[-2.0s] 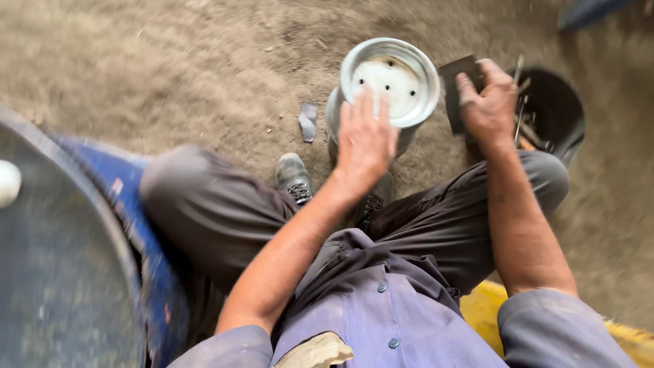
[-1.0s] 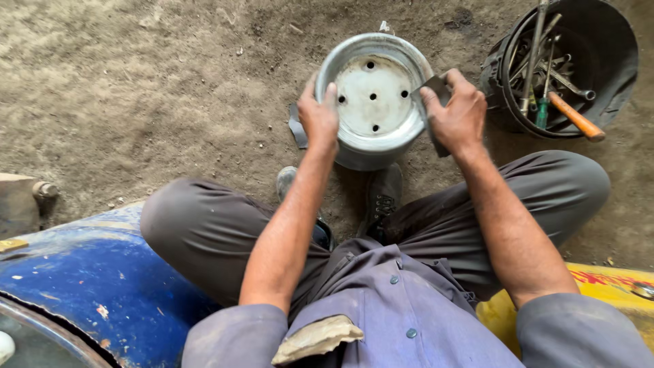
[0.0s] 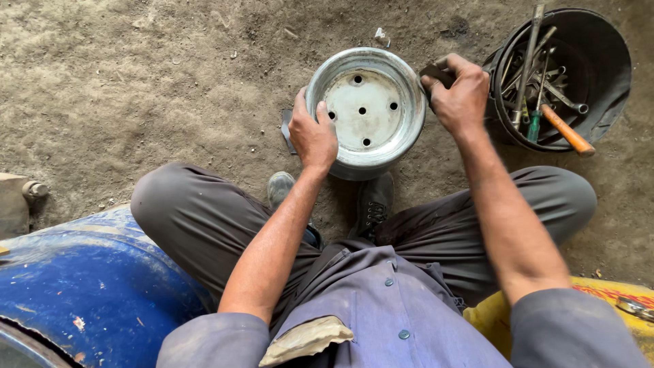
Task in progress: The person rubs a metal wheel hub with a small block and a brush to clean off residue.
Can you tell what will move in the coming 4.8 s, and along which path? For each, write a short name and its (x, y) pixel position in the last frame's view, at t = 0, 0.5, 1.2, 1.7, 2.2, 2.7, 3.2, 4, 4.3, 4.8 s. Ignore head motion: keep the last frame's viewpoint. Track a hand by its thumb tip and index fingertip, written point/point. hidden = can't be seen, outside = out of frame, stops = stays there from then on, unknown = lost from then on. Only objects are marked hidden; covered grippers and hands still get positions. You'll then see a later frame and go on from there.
silver metal wheel hub: (363, 111) (357, 116) (354, 116) (354, 120) stops
dark sandpaper piece: (437, 74) (409, 82) (406, 80) (400, 81) (395, 75) (397, 74) (399, 74) (417, 101) stops
right hand: (429, 74)/(430, 75) (400, 80)/(417, 83) (399, 77)/(409, 79) (392, 81)/(406, 77) (389, 74)/(402, 69) (389, 75)/(402, 65) (387, 77)/(406, 68) (406, 101)/(420, 102) (403, 98)/(419, 99) (403, 93)/(413, 85)

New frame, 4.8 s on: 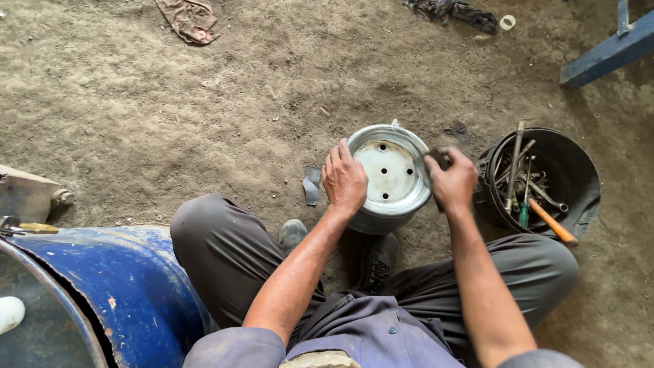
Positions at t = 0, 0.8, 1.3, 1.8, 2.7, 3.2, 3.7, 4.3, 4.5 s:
silver metal wheel hub: (384, 175) (385, 176) (385, 172) (387, 170) (385, 167) (394, 167) stops
dark sandpaper piece: (437, 162) (425, 205) (418, 207) (400, 208) (388, 202) (376, 183) (355, 130) (374, 113) (383, 112)
left hand: (353, 160)/(341, 138) (355, 160)/(342, 138) (351, 152)/(343, 140) (349, 147)/(343, 138) (317, 146)/(350, 134) (314, 148)/(351, 139) (315, 151)/(352, 140) (333, 148)/(352, 137) (352, 147)/(353, 139)
right hand: (427, 157)/(435, 151) (425, 193)/(434, 190) (419, 200)/(426, 206) (400, 207)/(406, 210) (379, 202)/(387, 201) (365, 184)/(376, 184) (350, 128)/(361, 130) (375, 109)/(379, 116) (381, 110)/(390, 114)

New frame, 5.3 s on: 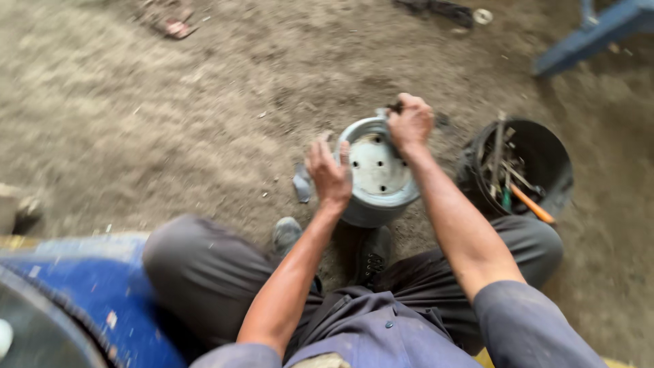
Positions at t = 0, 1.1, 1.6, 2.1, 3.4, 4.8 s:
dark sandpaper piece: (390, 108) (392, 115) (392, 109) (393, 115) (421, 140) (378, 118)
right hand: (389, 110)/(399, 107) (398, 109)/(402, 108) (396, 108)/(402, 101) (390, 118)/(401, 111) (413, 138)/(424, 139) (375, 123)/(386, 118)

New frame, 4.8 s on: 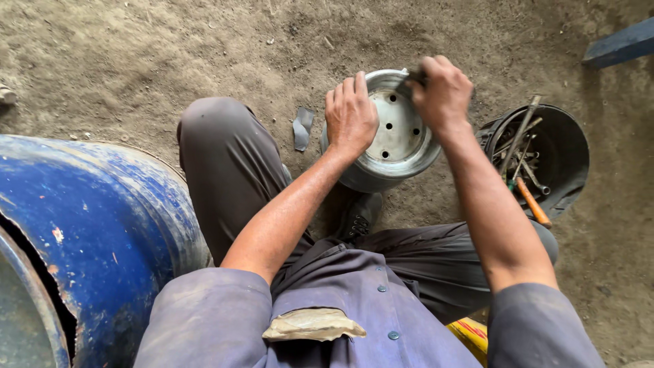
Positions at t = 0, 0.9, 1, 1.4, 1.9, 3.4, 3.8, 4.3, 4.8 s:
silver metal wheel hub: (386, 130) (386, 125) (390, 124) (390, 123) (399, 121) (368, 131) (396, 112) (385, 108) (391, 109)
dark sandpaper piece: (415, 77) (441, 128) (440, 137) (434, 163) hidden (383, 187) (407, 166) (438, 137) (444, 137)
left hand: (365, 98)/(356, 72) (346, 72)/(355, 84) (343, 76)/(354, 84) (339, 89)/(352, 88) (361, 73)/(369, 72) (449, 82)/(417, 61) (410, 54)/(399, 42) (359, 59)/(362, 57) (358, 68)/(361, 61)
right hand: (410, 82)/(423, 78) (435, 130)/(450, 130) (437, 137)/(454, 138) (454, 126)/(443, 129) (449, 129)/(436, 113) (415, 164)/(394, 151) (446, 146)/(434, 127) (450, 135)/(433, 122) (454, 132)/(438, 123)

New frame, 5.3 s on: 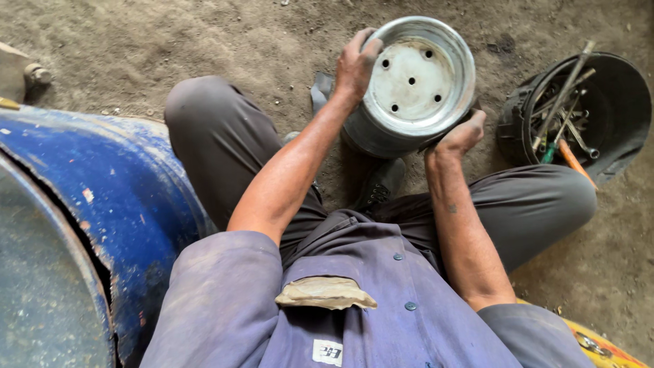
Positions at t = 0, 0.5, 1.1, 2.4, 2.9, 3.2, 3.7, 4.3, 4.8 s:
silver metal wheel hub: (411, 85) (408, 87) (394, 78) stops
dark sandpaper piece: (460, 123) (452, 120) (454, 66) (434, 18) (448, 39) (426, 19) (439, 27) (453, 51) (441, 90)
left hand: (378, 41)/(379, 33) (379, 20)/(375, 39) (383, 10)/(373, 15) (388, 9)/(375, 18) (386, 8)/(376, 23) (384, 9)/(377, 19) (380, 8)/(373, 18) (381, 9)/(376, 23) (377, 8)/(376, 27)
right hand: (479, 109)/(462, 95) (473, 97)/(469, 101) (451, 59)/(463, 51) (428, 25)/(449, 3) (447, 43)/(483, 7) (428, 29)/outside (440, 36)/outside (447, 58)/(506, 5) (437, 90)/(479, 44)

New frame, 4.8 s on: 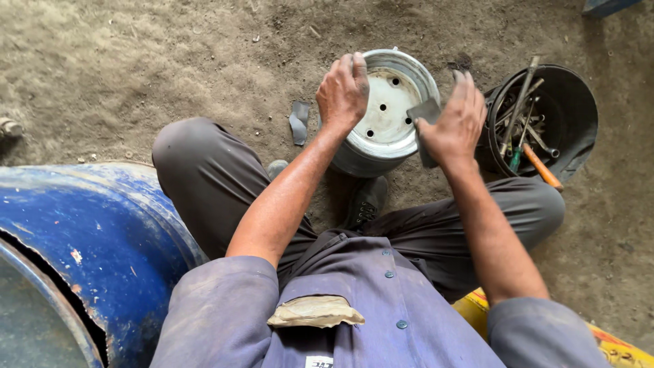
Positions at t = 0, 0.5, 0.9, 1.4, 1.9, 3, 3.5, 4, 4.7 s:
dark sandpaper piece: (425, 121) (424, 118) (367, 126) (380, 123) (386, 59) (365, 109) (371, 104) (372, 105) (364, 102)
left hand: (356, 54)/(356, 67) (335, 48)/(355, 54) (323, 47)/(355, 51) (322, 46)/(354, 51) (326, 46)/(356, 51) (330, 48)/(359, 55) stops
right hand: (421, 120)/(455, 77) (423, 165)/(418, 126) (366, 143)/(358, 127) (383, 157)/(372, 129) (386, 103)/(377, 67) (383, 127)/(356, 108) (380, 146)/(362, 110) (365, 116)/(394, 86) (370, 100)/(360, 95)

